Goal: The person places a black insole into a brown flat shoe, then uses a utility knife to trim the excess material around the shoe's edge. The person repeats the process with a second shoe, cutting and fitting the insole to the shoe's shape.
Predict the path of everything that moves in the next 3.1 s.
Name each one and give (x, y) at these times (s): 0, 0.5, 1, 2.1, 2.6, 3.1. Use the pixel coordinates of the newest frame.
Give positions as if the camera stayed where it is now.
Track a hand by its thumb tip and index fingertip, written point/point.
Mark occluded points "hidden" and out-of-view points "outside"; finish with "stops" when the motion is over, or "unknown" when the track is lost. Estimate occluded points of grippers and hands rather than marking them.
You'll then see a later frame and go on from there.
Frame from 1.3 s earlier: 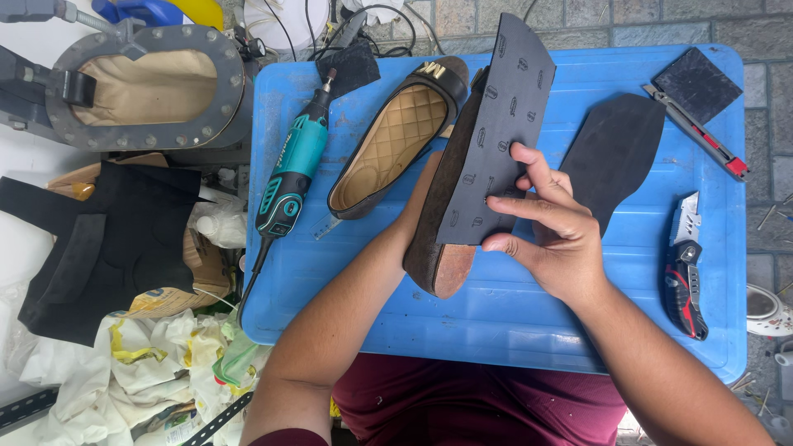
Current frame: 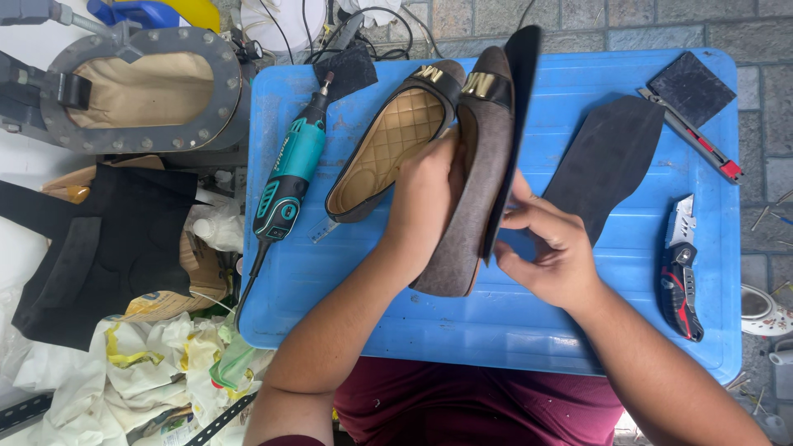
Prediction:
brown flat shoe with gold MK logo: (475, 173) (506, 158) (536, 166) (537, 169) (506, 183) (486, 181)
black rectangular rubber sole sheet with printed logos: (513, 134) (553, 121) (591, 111) (565, 116) (553, 131) (526, 132)
left hand: (460, 159)/(466, 129) (462, 165)/(446, 109) (511, 161)/(484, 106) (506, 186)/(511, 159) (519, 187)/(506, 159) (493, 169)/(490, 150)
right hand: (497, 249)/(496, 228) (520, 228)/(530, 182) (543, 192)/(559, 165) (552, 192)/(561, 157) (529, 216)/(538, 173) (644, 262)/(714, 236)

